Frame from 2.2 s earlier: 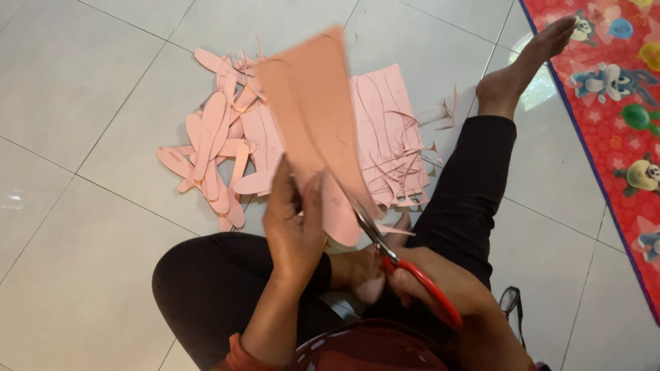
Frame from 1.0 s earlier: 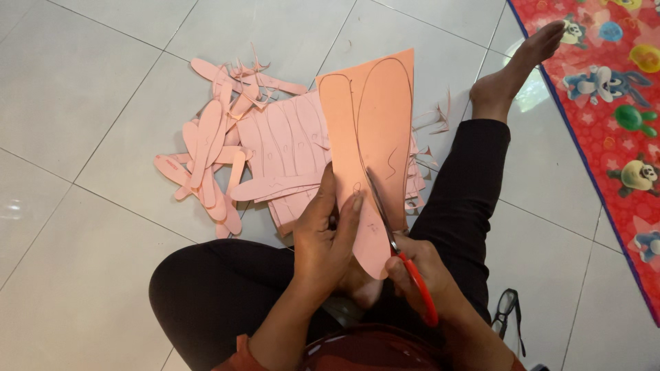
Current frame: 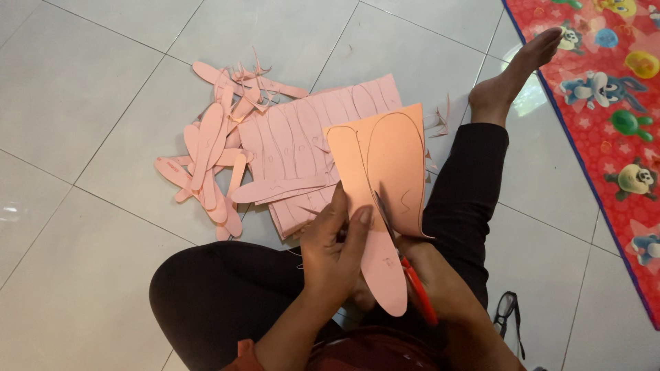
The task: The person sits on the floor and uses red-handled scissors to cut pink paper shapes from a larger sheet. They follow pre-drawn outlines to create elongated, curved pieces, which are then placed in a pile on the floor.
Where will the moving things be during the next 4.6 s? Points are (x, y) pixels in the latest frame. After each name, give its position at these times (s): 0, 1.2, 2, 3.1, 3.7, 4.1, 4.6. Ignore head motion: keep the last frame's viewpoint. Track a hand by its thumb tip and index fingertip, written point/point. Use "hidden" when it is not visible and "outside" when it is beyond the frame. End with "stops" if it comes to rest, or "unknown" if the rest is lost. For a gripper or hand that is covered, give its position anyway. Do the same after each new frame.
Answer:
red-handled scissors: (401, 256) (404, 264) (409, 258) (404, 245) (415, 252) (409, 245) (402, 245)
pink paper shape marked 8: (365, 222) (360, 220) (378, 236) (391, 252) (399, 264) (395, 257) (354, 215)
pink paper shape marked S: (398, 175) (387, 172) (401, 181) (409, 189) (423, 198) (416, 191) (364, 149)
left hand: (366, 213)/(350, 177) (354, 199)/(328, 163) (371, 209)/(339, 167) (375, 210)/(353, 172) (386, 221)/(359, 181) (383, 216)/(352, 173) (325, 166)/(295, 132)
right hand: (391, 260)/(390, 271) (381, 265)/(384, 265) (384, 266)/(387, 258) (385, 262)/(389, 254) (390, 251)/(387, 240) (394, 251)/(386, 242) (397, 257)/(379, 253)

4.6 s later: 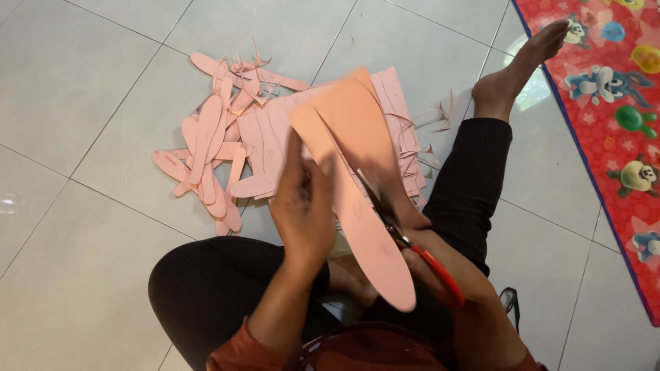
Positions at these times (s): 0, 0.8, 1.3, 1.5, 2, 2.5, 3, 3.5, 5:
red-handled scissors: (403, 241) (394, 251) (389, 252) (381, 251) (391, 235) (401, 211) (400, 243) (390, 248) (391, 246)
pink paper shape marked 8: (356, 211) (361, 248) (334, 234) (324, 225) (338, 212) (334, 203) (352, 238) (370, 267) (354, 299)
pink paper shape marked S: (366, 144) (356, 145) (341, 172) (318, 162) (321, 161) (316, 156) (356, 182) (381, 199) (401, 219)
left hand: (327, 161)/(296, 126) (355, 213)/(353, 193) (306, 200)/(313, 192) (279, 193)/(290, 191) (292, 200)/(298, 190) (285, 195)/(287, 181) (334, 195)/(331, 176) (359, 222)/(339, 186) (363, 246)/(369, 229)
right hand: (398, 254)/(380, 249) (387, 264)/(387, 221) (402, 263)/(375, 274) (392, 252)/(359, 272) (397, 236)/(357, 247) (420, 198)/(383, 234) (403, 251)/(392, 269) (394, 253)/(389, 275) (391, 273)/(372, 248)

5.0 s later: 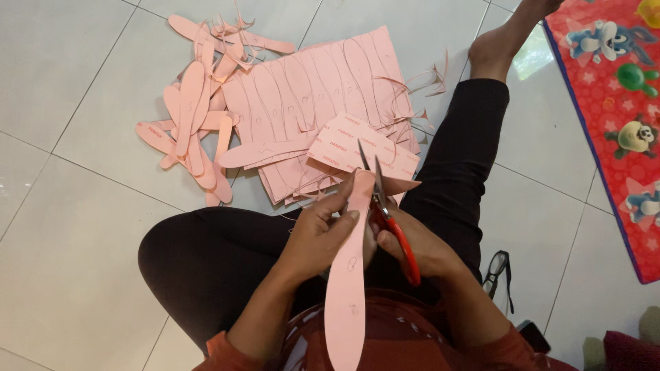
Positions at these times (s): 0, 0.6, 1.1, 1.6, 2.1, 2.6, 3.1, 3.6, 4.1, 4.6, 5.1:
red-handled scissors: (385, 213) (384, 214) (386, 217) (391, 194) (383, 203) (384, 208) (379, 209) (382, 212) (383, 219) (382, 220) (378, 218)
pink paper shape marked 8: (349, 266) (347, 268) (333, 268) (317, 212) (303, 219) (293, 213) (276, 198) (271, 197) (268, 155) (274, 124) (278, 110)
pink paper shape marked S: (394, 187) (397, 190) (398, 195) (405, 172) hidden hidden hidden hidden hidden hidden (345, 196)
left hand: (356, 215)/(363, 198) (355, 216)/(354, 186) (350, 220)/(357, 184) (376, 200)/(380, 180) (354, 179)/(361, 164) (352, 180)/(359, 162) (358, 178)/(349, 154) (361, 179)/(350, 170) (351, 177)/(331, 160) (346, 172)/(324, 149) (342, 171)/(323, 148)
right hand: (383, 238)/(366, 217) (386, 234)/(368, 225) (396, 238)/(385, 246) (385, 204)/(371, 218) (386, 214)/(359, 211) (389, 223)/(363, 214) (382, 227)/(371, 229) (384, 228)/(374, 235) (380, 234)/(384, 241) (379, 231)/(383, 243) (375, 227)/(384, 243)

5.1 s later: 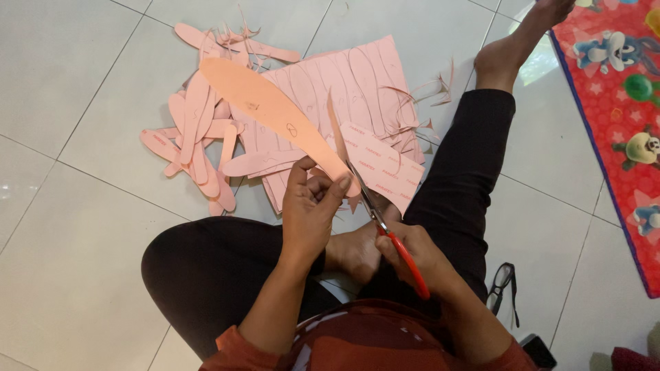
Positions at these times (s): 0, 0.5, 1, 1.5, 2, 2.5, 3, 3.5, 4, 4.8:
red-handled scissors: (382, 228) (384, 210) (349, 218) (405, 170) (403, 167) (350, 215) (367, 224) (375, 217) (384, 224) (381, 237)
pink paper shape marked 8: (283, 122) (292, 113) (310, 121) (246, 124) stops
pink paper shape marked S: (354, 202) (354, 202) (341, 226) (349, 148) (309, 127) (256, 107) (271, 114) (325, 138) (348, 141) (341, 157)
left hand: (346, 181)/(327, 157) (340, 175)/(327, 150) (341, 179)/(330, 158) (368, 203)/(321, 165) (333, 177)/(330, 168) (315, 156)/(312, 148) (321, 174)/(302, 143) (342, 188)/(332, 160) (356, 195)/(347, 164) (339, 180)/(323, 150)
right hand: (378, 237)/(388, 253) (374, 217)/(378, 238) (333, 200)/(342, 183) (367, 184)/(382, 180) (379, 176)/(378, 179) (342, 238)/(330, 220) (362, 246)/(351, 224) (368, 238)/(358, 203) (375, 241)/(368, 213) (374, 248)/(370, 239)

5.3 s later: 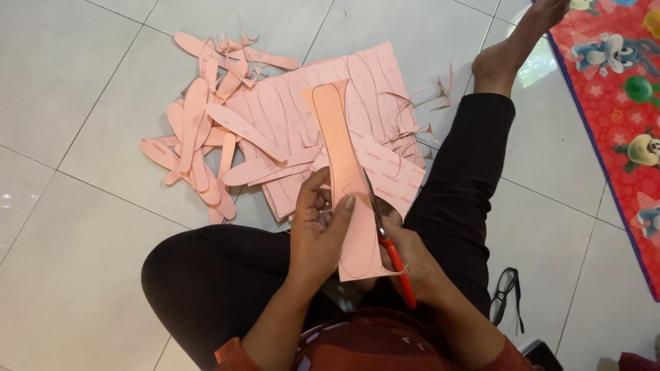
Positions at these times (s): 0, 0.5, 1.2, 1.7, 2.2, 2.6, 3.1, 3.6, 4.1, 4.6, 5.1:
red-handled scissors: (385, 238) (382, 234) (382, 236) (382, 235) (373, 222) (375, 226) (372, 235) (380, 227) (381, 230) (386, 223) (385, 220)
pink paper shape marked S: (345, 182) (343, 182) (351, 208) (352, 205) (355, 223) (356, 225) (351, 238) (372, 262) (370, 260) (377, 269) (369, 274)
left hand: (351, 201)/(335, 168) (347, 196)/(331, 166) (353, 198)/(340, 168) (353, 193)/(341, 165) (350, 187)/(331, 159) (351, 190)/(331, 163) (337, 181)/(330, 164) (358, 198)/(345, 177) (358, 199)/(347, 177) (371, 206)/(361, 183) (372, 211)/(367, 188)
right hand: (378, 249)/(362, 225) (376, 244)/(373, 242) (371, 242)/(355, 218) (369, 240)/(365, 232) (353, 232)/(343, 201) (355, 231)/(351, 212) (356, 248)/(352, 228) (355, 250)/(348, 203) (360, 244)/(355, 223) (358, 248)/(360, 216) (373, 231)/(364, 205)

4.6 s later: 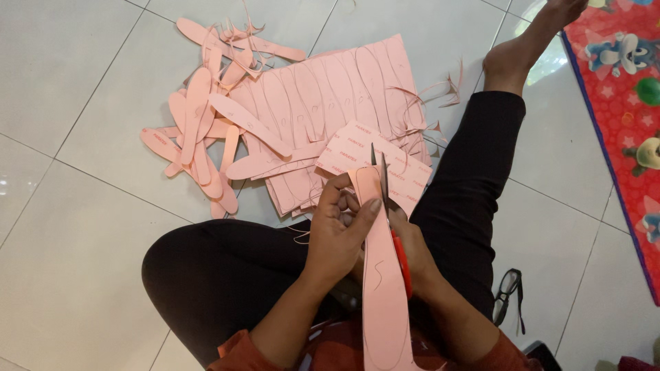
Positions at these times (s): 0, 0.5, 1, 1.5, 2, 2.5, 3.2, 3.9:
pink paper shape marked S: (381, 268) (373, 273) (360, 272) (352, 274) (321, 272) (316, 260) (294, 235) (290, 232)
left hand: (376, 204)/(367, 180) (377, 209)/(372, 186) (369, 207)/(365, 183) (370, 212)/(368, 189) (358, 214)/(361, 192) (374, 212)/(354, 162) (355, 193)/(358, 173) (353, 192)/(359, 173)
right hand: (361, 246)/(363, 213) (377, 229)/(368, 202) (384, 235)/(371, 215) (382, 234)/(369, 211) (382, 237)/(380, 238) (373, 225)/(365, 224) (376, 231)/(358, 208) (384, 239)/(359, 213)

